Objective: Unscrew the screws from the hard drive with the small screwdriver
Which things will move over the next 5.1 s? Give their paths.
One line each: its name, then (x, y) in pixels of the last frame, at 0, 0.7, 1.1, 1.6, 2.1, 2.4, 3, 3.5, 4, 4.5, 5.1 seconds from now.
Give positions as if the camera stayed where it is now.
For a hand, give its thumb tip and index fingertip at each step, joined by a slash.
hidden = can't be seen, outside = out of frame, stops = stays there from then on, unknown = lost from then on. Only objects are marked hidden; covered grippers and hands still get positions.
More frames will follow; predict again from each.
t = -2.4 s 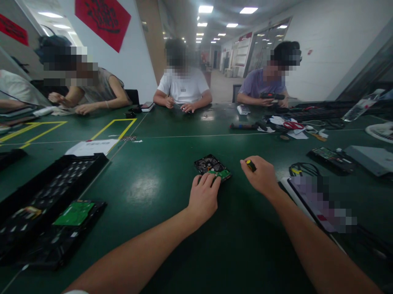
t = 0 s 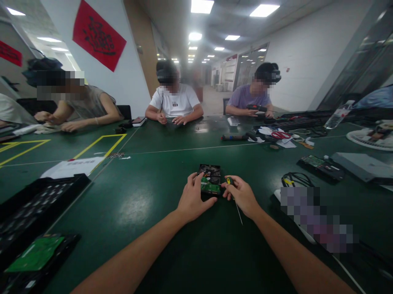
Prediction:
small yellow and black screwdriver: (233, 189) (234, 196) (233, 194) (233, 187) (237, 180) (239, 172) (234, 173) (238, 172) (236, 174) (232, 174) (233, 173)
left hand: (213, 197)/(204, 172) (208, 204)/(202, 183) (207, 204)/(204, 184) (209, 202)/(207, 183) (211, 204)/(212, 187) (212, 206)/(212, 186) (210, 200)/(201, 179) (211, 205)/(208, 185) stops
right hand: (224, 183)/(223, 178) (225, 186)/(223, 182) (224, 186)/(223, 181) (226, 177)/(225, 175) (234, 173)/(239, 163) (235, 176)/(247, 157) (232, 178)/(238, 158) (234, 177)/(249, 158) (232, 180)/(244, 159) (228, 180)/(239, 160) (230, 180)/(239, 160)

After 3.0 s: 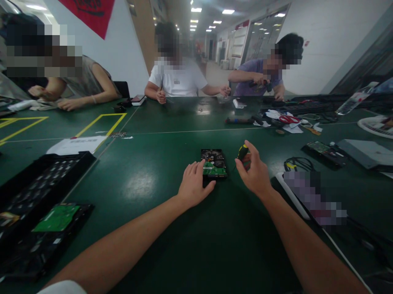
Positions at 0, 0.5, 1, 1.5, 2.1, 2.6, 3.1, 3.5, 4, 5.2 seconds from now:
left hand: (213, 180)/(206, 160) (215, 184)/(212, 167) (213, 183)/(212, 167) (213, 183)/(211, 167) (213, 184)/(212, 167) (213, 183)/(211, 166) (212, 179)/(205, 163) (210, 176)/(206, 164) stops
right hand: (237, 160)/(245, 141) (240, 159)/(258, 140) (237, 162)/(252, 142) (233, 162)/(247, 142) (236, 161)/(248, 142) (233, 161)/(249, 144) (234, 161)/(249, 144) (235, 161)/(250, 145) (235, 161)/(250, 144) (236, 161)/(246, 143)

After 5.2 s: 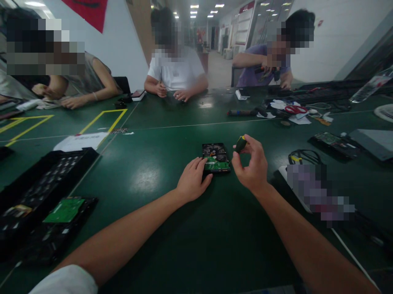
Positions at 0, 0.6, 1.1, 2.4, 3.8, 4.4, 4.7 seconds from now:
left hand: (211, 174)/(208, 159) (212, 175)/(208, 159) (212, 175)/(209, 160) (211, 175)/(208, 159) (195, 151)/(195, 159) (192, 151)/(195, 165) (198, 155)/(198, 159)

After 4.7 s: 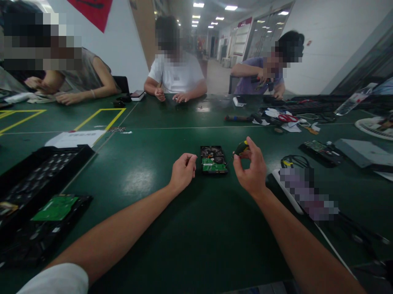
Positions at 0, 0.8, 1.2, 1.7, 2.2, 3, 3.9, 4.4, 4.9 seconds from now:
left hand: (197, 155)/(197, 160) (200, 158)/(198, 165) (199, 158)/(200, 160) (200, 160)/(199, 164) (201, 158)/(199, 167) (202, 162)/(206, 165) stops

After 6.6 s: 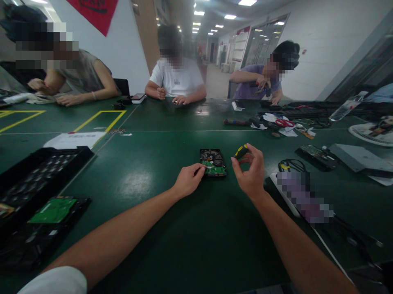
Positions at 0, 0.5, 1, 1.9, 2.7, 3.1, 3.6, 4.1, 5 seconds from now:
left hand: (204, 168)/(207, 170) (204, 168)/(207, 169) (204, 168)/(207, 169) (204, 168)/(208, 169) (204, 168)/(207, 169) (205, 171)/(208, 169) (205, 171)/(207, 168) (207, 173)/(207, 168) (207, 176)/(207, 168)

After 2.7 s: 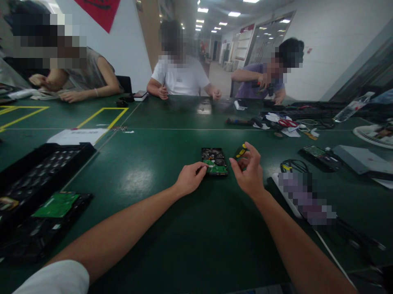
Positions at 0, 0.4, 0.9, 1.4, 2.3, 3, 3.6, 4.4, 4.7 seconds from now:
left hand: (206, 167)/(209, 168) (207, 170)/(209, 167) (207, 169)/(209, 167) (209, 171)/(209, 167) (209, 175)/(209, 167) stops

